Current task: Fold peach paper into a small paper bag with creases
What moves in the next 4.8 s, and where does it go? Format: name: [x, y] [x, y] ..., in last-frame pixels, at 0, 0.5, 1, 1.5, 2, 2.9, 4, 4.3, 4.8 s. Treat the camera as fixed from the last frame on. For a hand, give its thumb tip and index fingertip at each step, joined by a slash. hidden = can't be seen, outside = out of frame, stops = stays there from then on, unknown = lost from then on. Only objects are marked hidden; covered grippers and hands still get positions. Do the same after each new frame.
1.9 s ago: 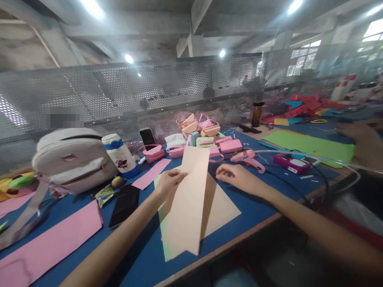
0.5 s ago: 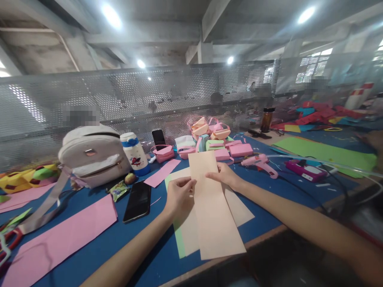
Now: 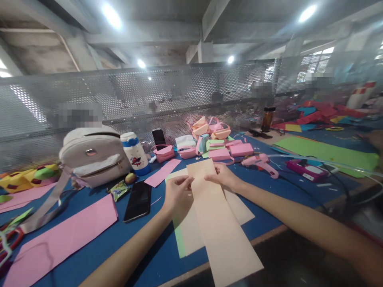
creased peach paper sheet: [215, 214] [216, 214] [215, 214] [214, 212] [213, 214] [214, 216] [207, 197] [196, 183] [186, 173]
left hand: [193, 176]/[192, 182] [194, 176]/[193, 182] [194, 176]/[194, 181] [195, 178]/[194, 180] [193, 178]/[193, 177] [196, 180]/[195, 181] [185, 170]/[185, 171] [179, 166]/[179, 168] [164, 159]/[162, 164]

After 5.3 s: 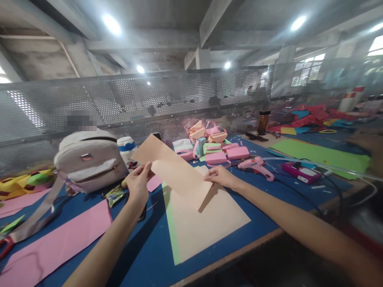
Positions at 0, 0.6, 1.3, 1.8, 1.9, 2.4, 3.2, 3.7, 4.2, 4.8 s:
creased peach paper sheet: [174, 170] [190, 191] [212, 222] [211, 223] [210, 222] [204, 223] [203, 201] [189, 184] [181, 174] [180, 174]
left hand: [148, 160]/[151, 163] [165, 168]/[166, 168] [193, 185]/[192, 187] [194, 188]/[193, 190] [193, 188]/[192, 189] [191, 189]/[190, 190] [179, 176]/[179, 176] [168, 171]/[168, 172] [156, 168]/[156, 168] [155, 169]/[156, 170]
right hand: [202, 180]/[206, 182] [203, 178]/[204, 185] [204, 171]/[211, 173] [206, 166]/[208, 170] [206, 166]/[207, 169] [205, 172]/[204, 171] [201, 178]/[201, 180] [201, 180]/[204, 184] [202, 176]/[201, 175] [203, 173]/[202, 172]

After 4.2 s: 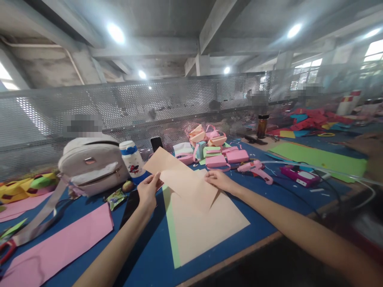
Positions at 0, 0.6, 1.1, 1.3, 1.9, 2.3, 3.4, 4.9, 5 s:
creased peach paper sheet: [181, 177] [181, 178] [182, 176] [181, 179] [179, 183] [180, 181] [191, 196] [200, 200] [201, 198]
left hand: [157, 171]/[157, 171] [156, 173]/[156, 173] [157, 169]/[159, 168] [165, 172]/[176, 172] [174, 175]/[181, 170] [186, 172]/[179, 163] unknown

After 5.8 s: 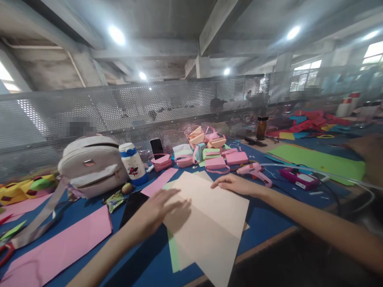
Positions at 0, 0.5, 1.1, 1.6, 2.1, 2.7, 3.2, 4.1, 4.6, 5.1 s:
creased peach paper sheet: [203, 215] [202, 216] [200, 217] [198, 223] [200, 216] [196, 211] [197, 213] stops
right hand: [218, 186]/[211, 189] [223, 194]/[213, 197] [205, 182]/[196, 185] [206, 195]/[193, 191] [206, 212]/[194, 198] [207, 220]/[192, 207] [208, 219]/[193, 207] [208, 217]/[193, 202] [208, 216]/[194, 202] unknown

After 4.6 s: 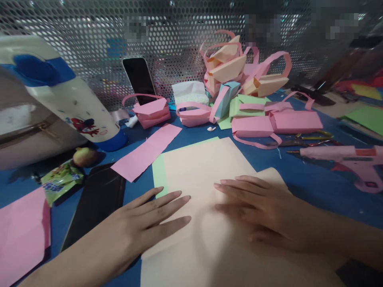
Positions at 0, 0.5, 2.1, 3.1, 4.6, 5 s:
creased peach paper sheet: [226, 243] [226, 243] [231, 254] [230, 256] [230, 258] [231, 260]

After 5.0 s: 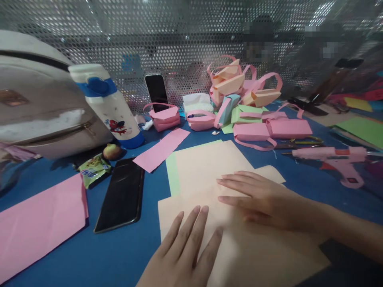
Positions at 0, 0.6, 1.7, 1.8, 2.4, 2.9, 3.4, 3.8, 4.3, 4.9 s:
creased peach paper sheet: [232, 233] [235, 233] [233, 236] [232, 235] [232, 231] [231, 230] [229, 229] [234, 224] [236, 227] [235, 249]
left hand: [217, 276]/[221, 230] [224, 284]/[221, 229] outside/[221, 231] outside/[221, 231] [218, 286]/[223, 233] [214, 281]/[223, 231] [207, 246]/[217, 223] [192, 216]/[188, 194] [183, 216]/[181, 227] [174, 274]/[211, 239]
right hand: [241, 220]/[218, 201] [231, 234]/[208, 201] [169, 227]/[151, 203] [171, 225]/[154, 201] [227, 200]/[210, 179] [257, 188]/[244, 167] [256, 188]/[261, 165] [250, 191]/[243, 172] [269, 192]/[264, 197] [263, 240]/[246, 209]

